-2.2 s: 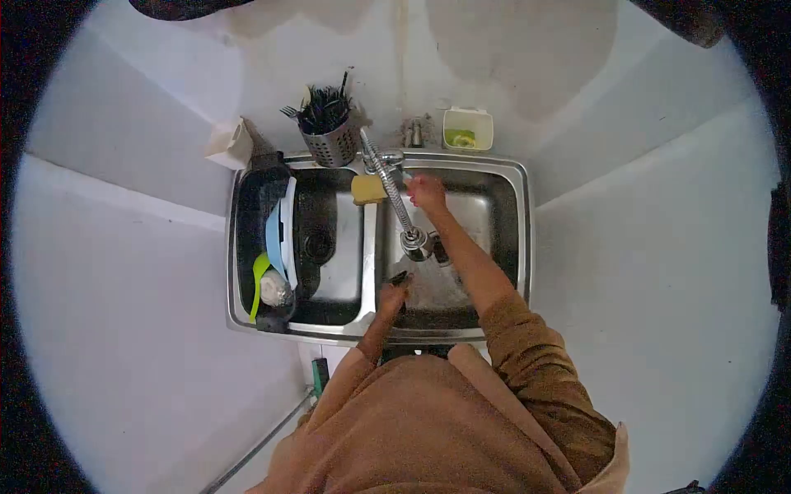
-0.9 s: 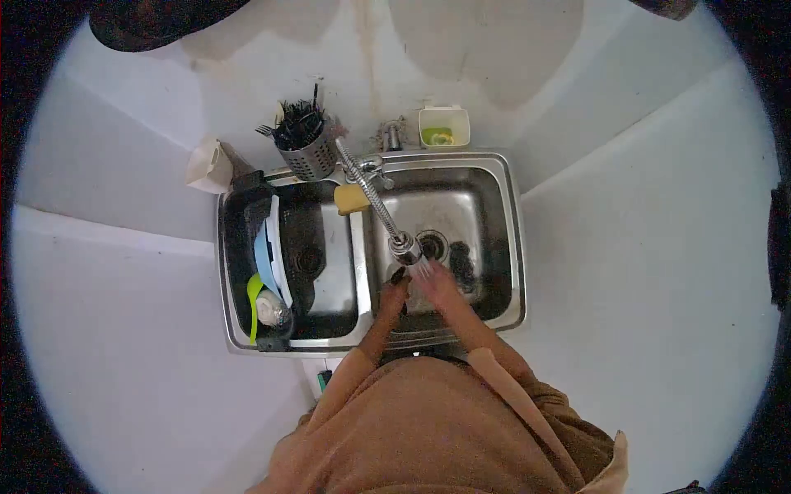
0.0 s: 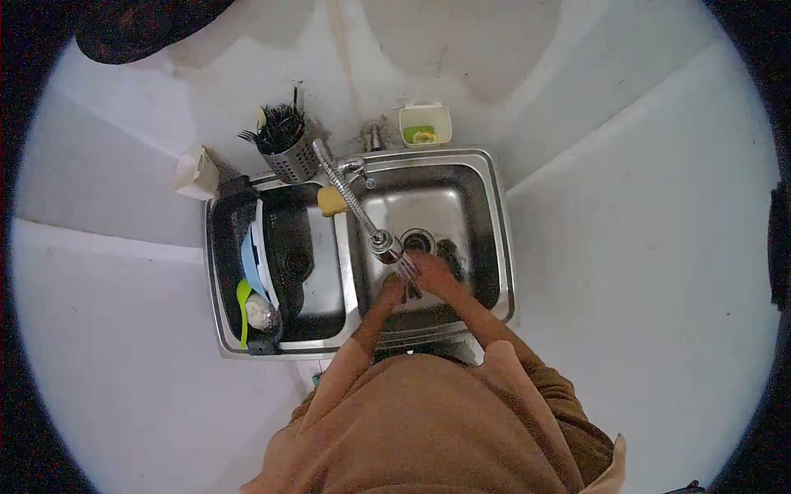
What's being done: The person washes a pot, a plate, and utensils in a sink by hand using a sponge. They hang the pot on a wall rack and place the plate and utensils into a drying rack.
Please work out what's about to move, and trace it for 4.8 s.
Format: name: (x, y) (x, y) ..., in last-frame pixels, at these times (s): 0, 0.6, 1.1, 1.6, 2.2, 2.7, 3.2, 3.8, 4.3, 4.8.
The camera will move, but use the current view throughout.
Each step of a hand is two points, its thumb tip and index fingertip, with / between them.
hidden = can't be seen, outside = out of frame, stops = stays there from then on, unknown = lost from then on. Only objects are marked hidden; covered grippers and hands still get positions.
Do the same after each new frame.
bunch of forks and spoons: (409, 284) (411, 281) (457, 165) (237, 160) (264, 243) (287, 242) (265, 239) (237, 238) (221, 229) (218, 240)
dark-handled fork: hidden hidden hidden hidden hidden hidden hidden (210, 131) (239, 146) hidden
left hand: (407, 275)/(408, 280) (419, 286)/(417, 277) (395, 285)/(394, 276) (384, 286)/(386, 279) (258, 262)/(253, 249) (292, 259)/(307, 262) (274, 259)/(290, 261) (253, 249)/(265, 252) (233, 235)/(250, 236) (229, 256)/(247, 257)
right hand: (408, 271)/(407, 252) (425, 268)/(419, 263) (490, 158)/(485, 146) (243, 123)/(242, 118) (265, 206)/(261, 195) (285, 209)/(281, 194) (248, 170)/(257, 154) (215, 128)/(221, 118) (242, 147)/(248, 133) (212, 176)/(218, 165)

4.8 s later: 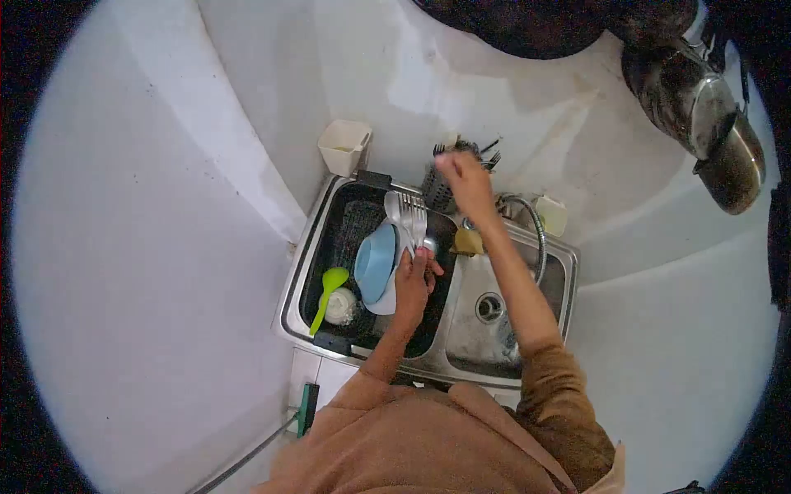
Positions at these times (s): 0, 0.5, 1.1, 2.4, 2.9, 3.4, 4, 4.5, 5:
bunch of forks and spoons: (410, 227) (392, 228) (408, 225) (424, 223) (453, 229) hidden hidden hidden hidden
left hand: (421, 248)/(430, 257) (404, 247)/(416, 253) (417, 252)/(428, 261) (429, 250)/(443, 258) (445, 251)/(450, 250) (459, 272)/(460, 265) (470, 270)/(472, 265) (482, 317)/(485, 316) (479, 317)/(480, 321)
right hand: (438, 170)/(443, 164) (507, 160)/(506, 161) (471, 164)/(474, 152) (476, 161)/(481, 155) (461, 194)/(461, 191) (471, 147)/(474, 139) (475, 203)/(485, 179) (507, 320)/(502, 314) (506, 334)/(526, 312)

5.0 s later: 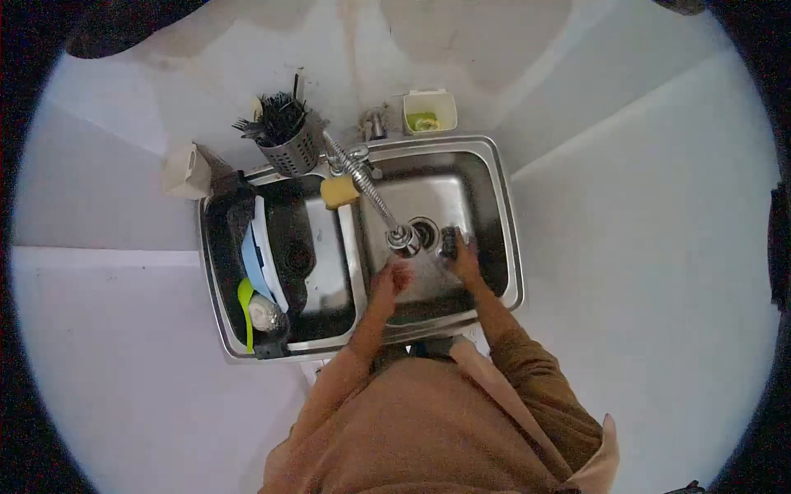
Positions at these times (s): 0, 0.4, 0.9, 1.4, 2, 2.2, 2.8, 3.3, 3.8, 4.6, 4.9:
steel wool scrubber: (449, 243) (423, 257) (413, 273) (395, 281) (455, 214) (470, 129) (423, 117) stops
chrome faucet lever: (374, 169) (374, 169) (374, 169) (374, 169) (374, 169) (374, 169) (374, 169) (374, 169) (371, 149) (364, 156) (364, 156)
left hand: (395, 262)/(401, 265) (395, 275)/(394, 271) (397, 264)/(401, 261) (390, 268)/(391, 263) (409, 270)/(409, 268) (400, 276)/(402, 272) (400, 260)/(413, 259) (415, 275)/(413, 276) (405, 285)/(402, 279) (413, 285)/(404, 272) (406, 277)/(400, 271)
right hand: (447, 260)/(458, 228) (419, 261)/(425, 246) (423, 271)/(427, 259) (435, 241)/(429, 229) (459, 217)/(461, 193) (470, 136)/(474, 109) (422, 247)/(419, 248) (399, 195)/(402, 196) (373, 138)/(378, 151) (528, 150)/(532, 149) (479, 177)/(481, 180)

